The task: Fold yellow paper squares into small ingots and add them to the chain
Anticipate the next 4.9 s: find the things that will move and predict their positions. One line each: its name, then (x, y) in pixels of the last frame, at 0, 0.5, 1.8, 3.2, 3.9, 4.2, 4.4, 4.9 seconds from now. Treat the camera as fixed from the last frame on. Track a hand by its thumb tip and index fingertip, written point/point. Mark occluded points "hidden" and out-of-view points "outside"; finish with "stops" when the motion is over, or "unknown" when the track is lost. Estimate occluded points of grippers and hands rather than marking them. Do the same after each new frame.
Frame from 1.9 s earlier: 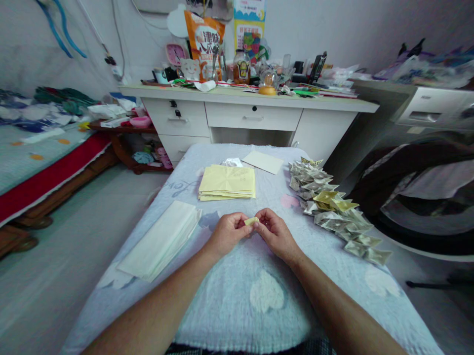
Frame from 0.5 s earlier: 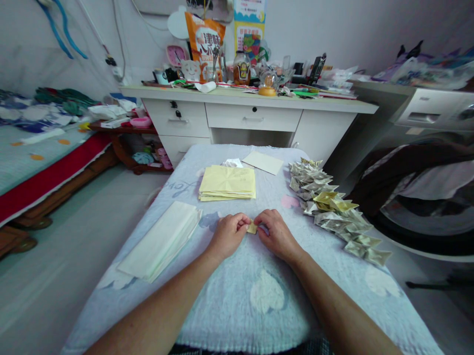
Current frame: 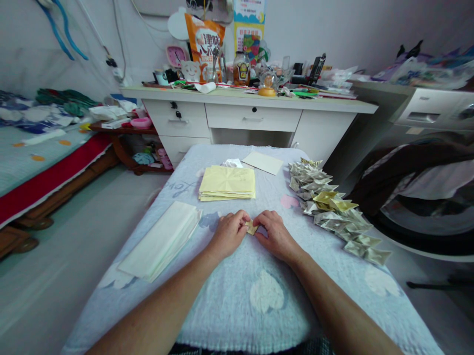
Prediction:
left hand: (246, 227)/(250, 224) (250, 233)/(252, 228) (247, 228)/(248, 232) (241, 226)/(241, 228) (250, 224)/(245, 221) (250, 226)/(246, 221) (250, 226)/(248, 221) (250, 225)/(251, 220)
right hand: (256, 233)/(253, 228) (256, 233)/(252, 229) (252, 227)/(250, 229) (255, 222)/(256, 223) (254, 223)/(255, 223) (257, 222)/(256, 221) (256, 222)/(255, 222) (255, 226)/(254, 221)

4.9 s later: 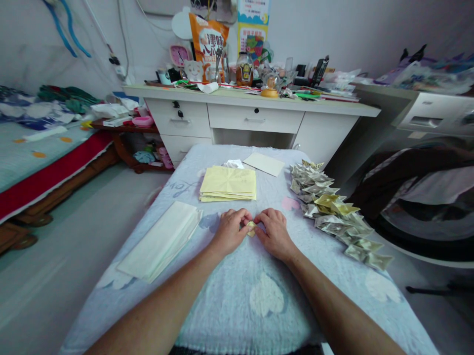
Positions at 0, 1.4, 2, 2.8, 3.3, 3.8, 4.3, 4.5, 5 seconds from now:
left hand: (250, 226)/(252, 222) (253, 224)/(254, 227) (252, 228)/(252, 230) (253, 224)/(250, 220) (249, 227)/(253, 225) (245, 231)/(252, 232) (250, 234)/(252, 239) stops
right hand: (256, 227)/(254, 223) (251, 229)/(254, 232) (256, 224)/(257, 231) (251, 229)/(254, 234) (260, 228)/(258, 229) (262, 234)/(255, 233) (259, 235)/(254, 234) stops

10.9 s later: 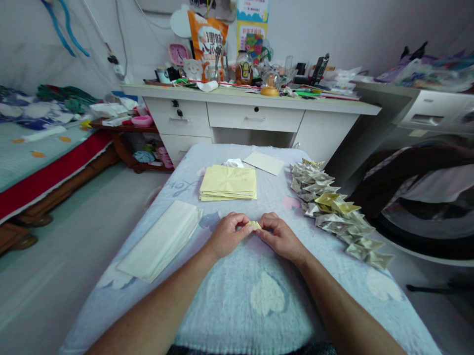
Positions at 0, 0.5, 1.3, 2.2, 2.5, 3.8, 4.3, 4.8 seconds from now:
left hand: (253, 225)/(250, 231) (252, 224)/(247, 232) (251, 225)/(251, 225) (249, 227)/(252, 230) (248, 219)/(246, 221) (255, 226)/(252, 220) (253, 225)/(254, 228) (249, 221)/(248, 226)
right hand: (254, 230)/(258, 237) (256, 228)/(259, 239) (255, 229)/(257, 232) (258, 228)/(256, 230) (265, 219)/(263, 222) (256, 224)/(257, 229) (254, 226)/(254, 231) (258, 223)/(259, 229)

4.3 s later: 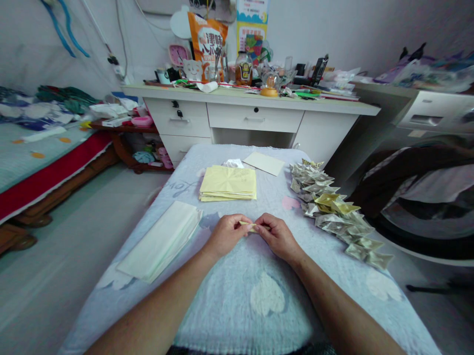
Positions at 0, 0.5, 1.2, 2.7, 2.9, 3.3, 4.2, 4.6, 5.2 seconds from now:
left hand: (253, 225)/(254, 228) (249, 222)/(247, 227) (247, 223)/(250, 218) (252, 226)/(256, 223) (257, 233)/(259, 224) (254, 230)/(255, 217) (255, 232)/(256, 223) (253, 233)/(260, 224) (253, 226)/(255, 221)
right hand: (254, 226)/(254, 231) (258, 224)/(259, 229) (260, 220)/(264, 230) (256, 228)/(257, 225) (256, 227)/(257, 224) (256, 226)/(256, 224) (254, 226)/(255, 225) (255, 230)/(256, 227) (256, 224)/(260, 223)

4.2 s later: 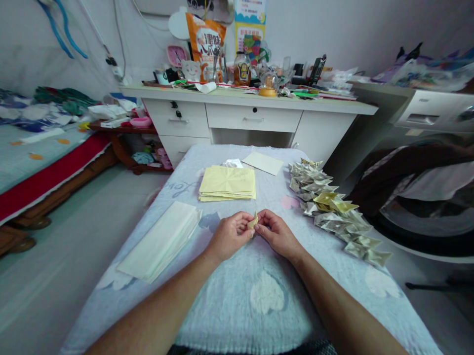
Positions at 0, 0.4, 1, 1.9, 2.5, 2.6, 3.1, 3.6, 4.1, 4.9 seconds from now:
small folded yellow paper ingot: (253, 223) (255, 224) (256, 223) (254, 226) (258, 230) (258, 228) (260, 222) (262, 213) (331, 183) (321, 189)
left hand: (255, 231)/(255, 222) (252, 233)/(259, 224) (253, 225)/(254, 221) (254, 226)/(253, 223) (251, 233)/(257, 223) (251, 234)/(258, 223) (245, 226)/(252, 217) stops
right hand: (254, 225)/(255, 224) (255, 229)/(255, 226) (255, 223)/(259, 222) (257, 227)/(261, 223) (260, 226)/(260, 217) (261, 225)/(260, 216) (261, 231)/(267, 229) (271, 224)/(267, 224) (319, 197)/(325, 187) (285, 209)/(279, 205)

